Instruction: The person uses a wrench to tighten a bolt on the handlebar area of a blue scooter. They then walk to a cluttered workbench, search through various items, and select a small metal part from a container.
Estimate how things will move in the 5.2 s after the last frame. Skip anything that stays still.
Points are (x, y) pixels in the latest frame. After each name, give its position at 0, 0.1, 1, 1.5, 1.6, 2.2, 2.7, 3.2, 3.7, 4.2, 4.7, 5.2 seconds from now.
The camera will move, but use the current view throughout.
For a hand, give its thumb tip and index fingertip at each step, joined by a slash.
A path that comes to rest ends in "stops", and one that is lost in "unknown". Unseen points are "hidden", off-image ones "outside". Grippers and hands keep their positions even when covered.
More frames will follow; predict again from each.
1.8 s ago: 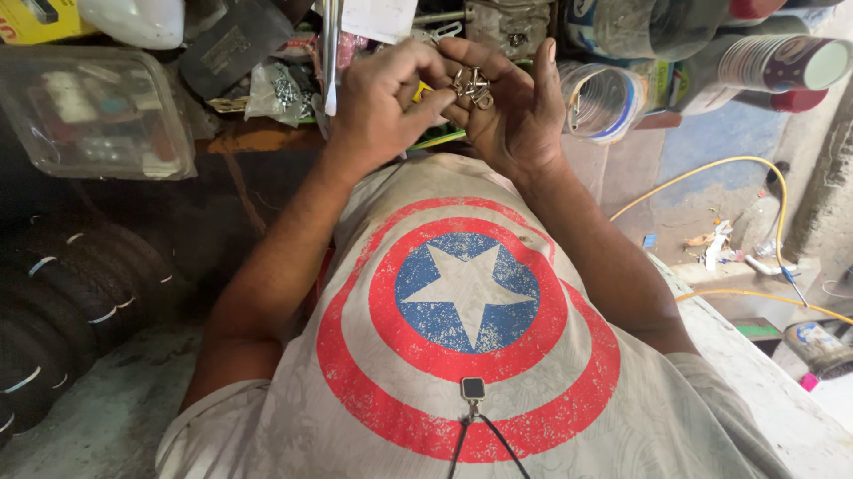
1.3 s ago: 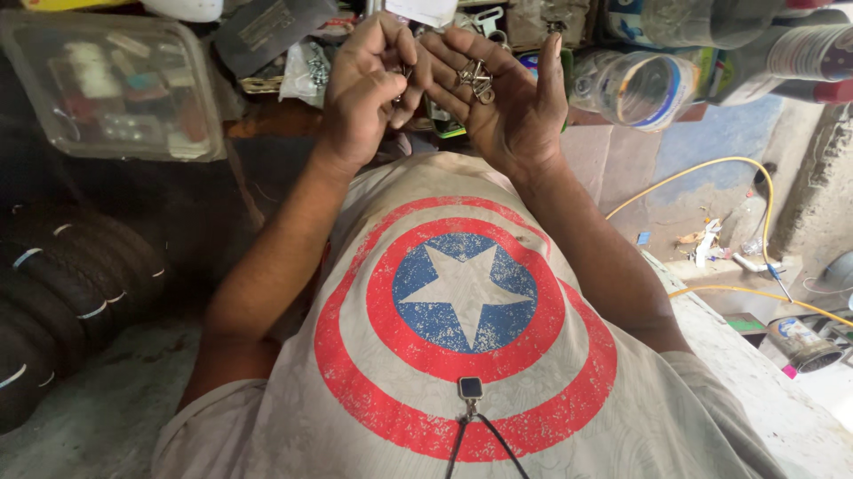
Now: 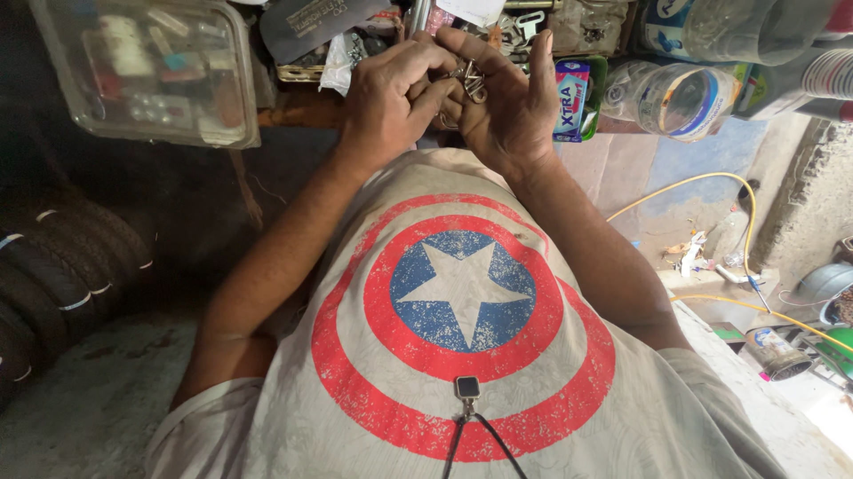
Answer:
handful of small metal bolts and washers: (472, 82) (477, 83) (538, 75) hidden hidden hidden hidden hidden hidden hidden hidden hidden
small metal bolt: hidden hidden hidden hidden hidden (344, 192) (223, 253) hidden hidden hidden hidden hidden
left hand: (450, 83)/(445, 67) (456, 84)/(456, 67) (493, 65)/(487, 63) (468, 84)/(467, 90) (451, 100)/(451, 108) (327, 172)/(339, 173) (205, 236)/(219, 237) (68, 262)/(78, 260) outside outside outside outside
right hand: (555, 35)/(446, 43) (559, 37)/(452, 39) (618, 17)/(504, 33) outside outside outside (327, 57)/(323, 52) outside outside outside outside outside

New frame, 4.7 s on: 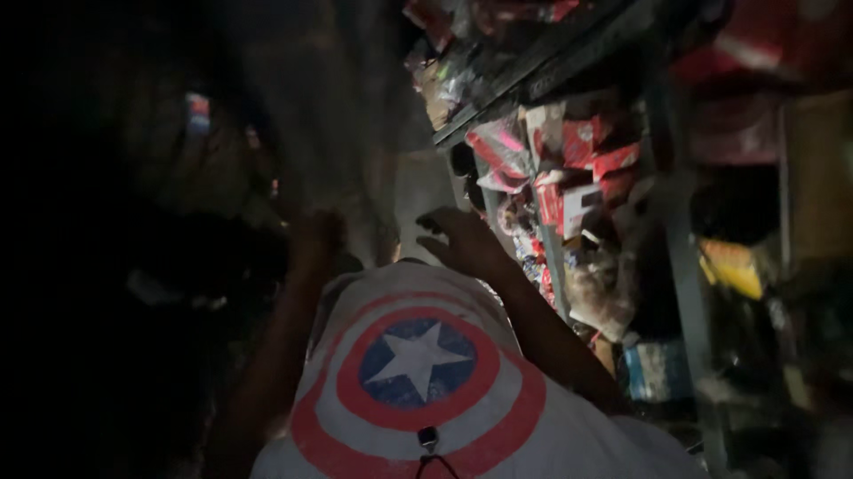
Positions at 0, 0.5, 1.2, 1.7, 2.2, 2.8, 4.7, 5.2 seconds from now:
long red plastic packet with white label: hidden hidden (578, 50) (473, 60) (455, 47) (457, 67) outside outside
left hand: (339, 206)/(347, 216) outside/(376, 11) outside (416, 0)/outside (396, 33)/(380, 32) (405, 55)/(390, 56) outside outside
right hand: (421, 243)/(423, 223) (464, 81)/(470, 74) (532, 66)/(521, 71) (432, 63)/(420, 73) (411, 67)/(414, 65) (426, 110)/(426, 101) unknown

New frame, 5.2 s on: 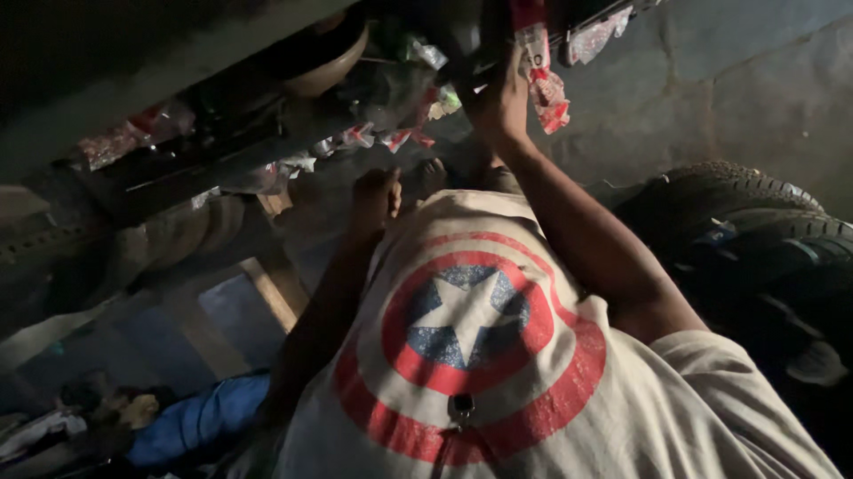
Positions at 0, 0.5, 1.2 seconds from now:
left hand: (396, 169)/(395, 197) (398, 125)/(395, 158) (423, 144)/(420, 169)
right hand: (452, 81)/(478, 59) (468, 49)/(468, 44) (477, 79)/(516, 41)

